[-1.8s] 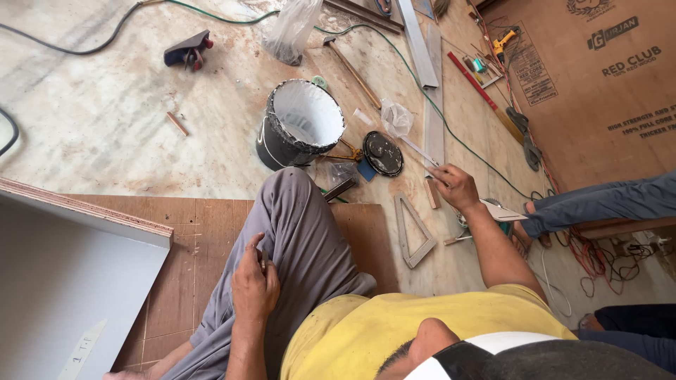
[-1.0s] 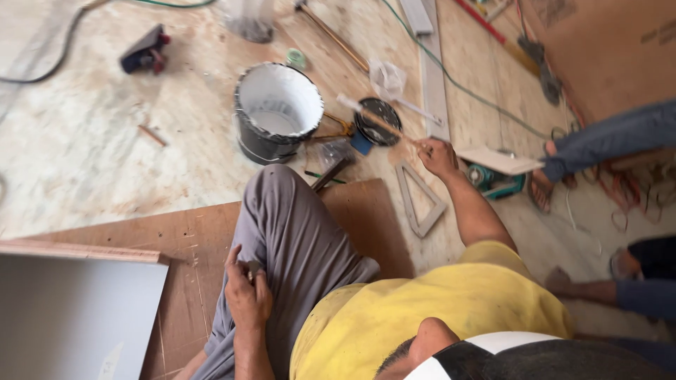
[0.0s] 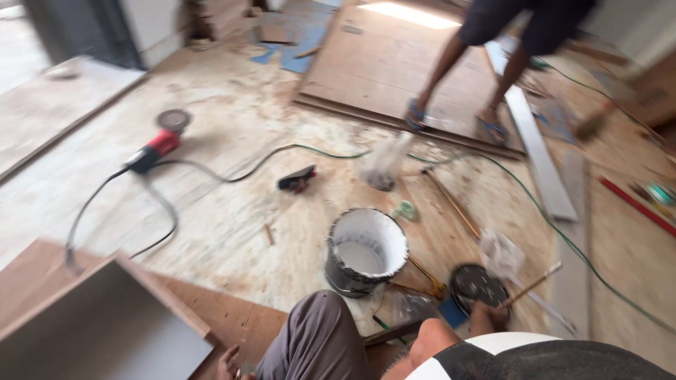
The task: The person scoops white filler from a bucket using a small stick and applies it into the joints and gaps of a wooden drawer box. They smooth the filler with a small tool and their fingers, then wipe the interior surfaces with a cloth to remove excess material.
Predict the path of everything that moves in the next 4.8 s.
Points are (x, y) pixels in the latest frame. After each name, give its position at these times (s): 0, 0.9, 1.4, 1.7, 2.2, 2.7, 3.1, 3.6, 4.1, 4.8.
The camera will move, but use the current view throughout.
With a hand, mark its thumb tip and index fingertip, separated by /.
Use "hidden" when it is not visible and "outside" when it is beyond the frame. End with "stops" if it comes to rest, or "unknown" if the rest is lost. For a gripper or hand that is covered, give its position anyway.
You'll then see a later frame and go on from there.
long thin wooden stick: (528, 287) (399, 221) (332, 186) (335, 188) (374, 213) (350, 225) stops
black bucket lid: (478, 292) (451, 270) (368, 232) (367, 232) (346, 220) stops
small grey scraper: hidden hidden (257, 370) (259, 367) (241, 365) (232, 361) (227, 345) (235, 358) (235, 352) (247, 329)
plywood drawer box with grey interior: (100, 332) (100, 332) (100, 332) (100, 332) (100, 332) (100, 332) (100, 332) outside outside outside
left hand: (244, 362)/(234, 337) (262, 372)/(250, 346) (262, 376)/(250, 346) (264, 374)/(253, 344) (243, 371)/(228, 343) (235, 366)/(209, 345) outside/(163, 361) outside outside outside
right hand: (466, 250)/(493, 253) (447, 253)/(470, 245) (345, 246)/(359, 233) (342, 250)/(356, 238) (384, 238)/(401, 243) (317, 265)/(317, 266) (231, 346)/(230, 352) (240, 357)/(239, 360) (236, 351)/(236, 347) (251, 326)/(253, 322)

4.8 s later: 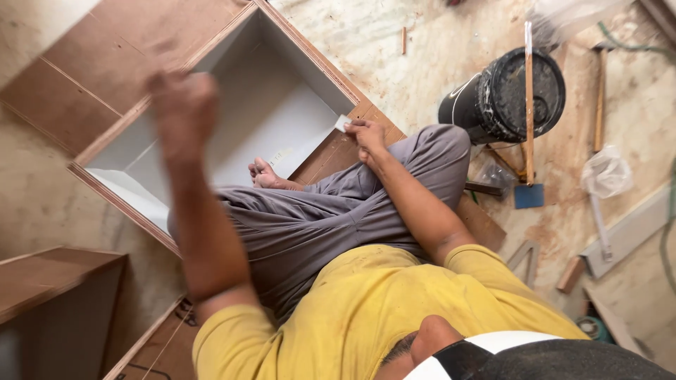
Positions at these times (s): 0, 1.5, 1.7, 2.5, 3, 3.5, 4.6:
small grey scraper: (343, 123) (350, 120) (346, 116) (337, 104) (318, 81) (300, 91) (304, 141)
short plywood strip with filler: hidden (223, 123) (225, 124) (229, 126) (232, 133) hidden (271, 127)
left hand: (189, 91)/(192, 93) (256, 86)/(257, 88) (257, 89)/(258, 89) (262, 92)/(263, 87) (266, 99)/(264, 97) (257, 74)/(258, 91) (243, 75)/(258, 77)
right hand: (349, 123)/(350, 120) (352, 118)/(354, 121) (348, 114)/(349, 120) (338, 102)/(339, 107) (319, 78)/(320, 84) (304, 92)/(305, 92) (308, 141)/(305, 137)

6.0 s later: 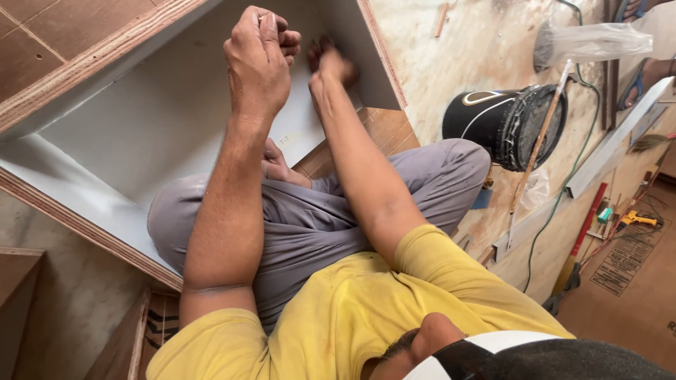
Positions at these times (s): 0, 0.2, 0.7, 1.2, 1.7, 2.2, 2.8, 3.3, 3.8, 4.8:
small grey scraper: hidden hidden (321, 89) (311, 116) (345, 113) (363, 112) hidden hidden (339, 70) (336, 67)
short plywood strip with filler: hidden hidden (281, 103) (291, 87) (294, 87) (289, 85) (295, 80) (293, 76) (288, 88) (282, 90)
left hand: (268, 11)/(285, 31) (264, 11)/(280, 27) (269, 10)/(277, 21) (266, 25)/(278, 45) (262, 19)/(280, 42) (257, 10)/(272, 33) (262, 3)/(276, 21) (260, 2)/(273, 18) (253, 11)/(265, 35) (243, 12)/(259, 48)
right hand: (325, 36)/(323, 43) (307, 9)/(305, 18) (327, 94)/(325, 87) (318, 126)/(311, 118) (342, 158)/(338, 153) (365, 114)/(363, 116) (330, 37)/(326, 43) (312, 3)/(314, 3) (343, 75)/(343, 71) (342, 77)/(336, 67)

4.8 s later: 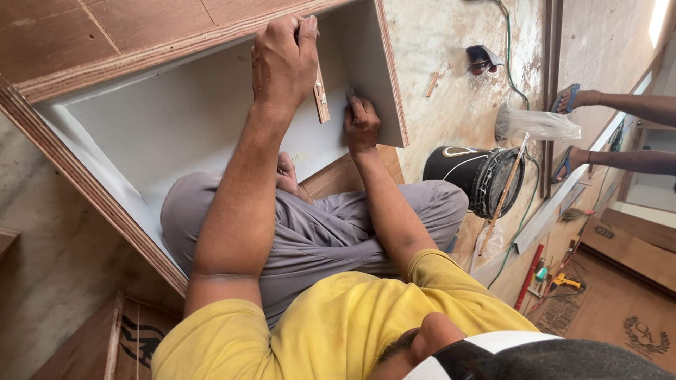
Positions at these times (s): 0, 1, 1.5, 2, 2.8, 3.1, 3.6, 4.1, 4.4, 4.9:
small grey scraper: (350, 94) hidden hidden hidden (352, 68) (342, 82) (344, 81) hidden hidden hidden
short plywood strip with filler: (319, 90) (319, 89) (317, 91) (317, 86) (311, 91) (323, 106) (320, 101) (298, 67) (301, 62) (304, 52)
left hand: (309, 16)/(310, 49) (312, 14)/(310, 39) (313, 16)/(310, 41) (310, 12)/(307, 44) (307, 14)/(308, 37) (333, 42)/(329, 62) (327, 32)/(327, 65) outside/(276, 19) outside/(287, 13) outside/(288, 12)
right hand: (352, 104)/(350, 94) (309, 63)/(335, 33) (310, 82)/(334, 55) (299, 42)/(322, 26) (349, 80)/(350, 81) (348, 88)/(355, 83) (343, 86)/(348, 83) (320, 61)/(315, 58) (289, 51)/(284, 54) (316, 32)/(312, 35)

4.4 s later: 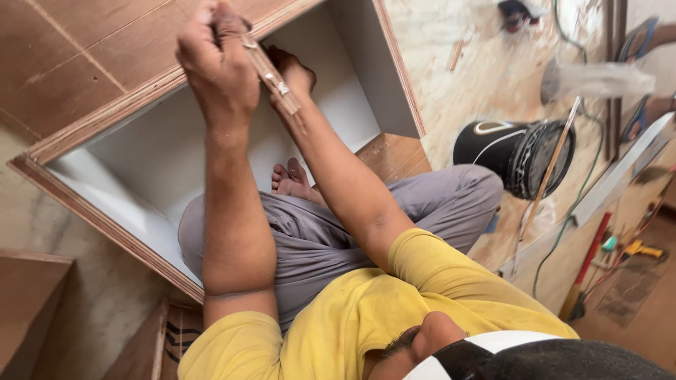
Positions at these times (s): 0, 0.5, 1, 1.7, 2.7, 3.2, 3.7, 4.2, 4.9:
small grey scraper: hidden hidden (289, 21) (284, 93) hidden hidden (310, 53) (289, 120) (375, 25)
short plywood strip with filler: (270, 77) (272, 64) (257, 68) (272, 97) (262, 80) (264, 81) (264, 82) (269, 89) (273, 93)
left hand: (223, 4)/(243, 27) outside/(246, 24) outside/(234, 18) (254, 22)/(265, 58) (235, 4)/(248, 39) (238, 4)/(250, 39) (240, 5)/(250, 37) (242, 17)/(251, 47) (237, 11)/(251, 45)
right hand: (277, 46)/(273, 51) (301, 19)/(298, 23) (294, 33)/(292, 27) (300, 98)/(288, 92) (297, 27)/(296, 27) (302, 19)/(297, 23) (311, 58)/(310, 61) (300, 117)/(296, 115) (385, 26)/(391, 8)

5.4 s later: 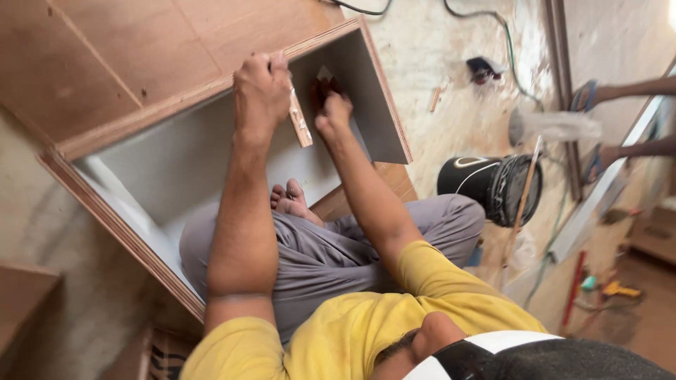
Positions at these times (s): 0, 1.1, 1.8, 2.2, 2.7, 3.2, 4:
small grey scraper: (324, 74) hidden (332, 119) (324, 141) (374, 101) (370, 98) (362, 114)
short plywood strip with filler: (298, 116) (299, 121) (301, 117) (303, 107) (336, 90) (351, 101) (347, 94)
left hand: (283, 52)/(284, 76) (287, 59)/(289, 83) (291, 56)/(290, 81) (282, 46)/(288, 76) (317, 79)/(304, 86) (343, 121)/(339, 99) (336, 111)/(333, 95)
right hand: (329, 88)/(334, 77) (343, 58)/(349, 61) (339, 120)/(345, 117) (327, 145)/(328, 146) (376, 106)/(379, 102) (371, 107)/(374, 101) (363, 118)/(365, 113)

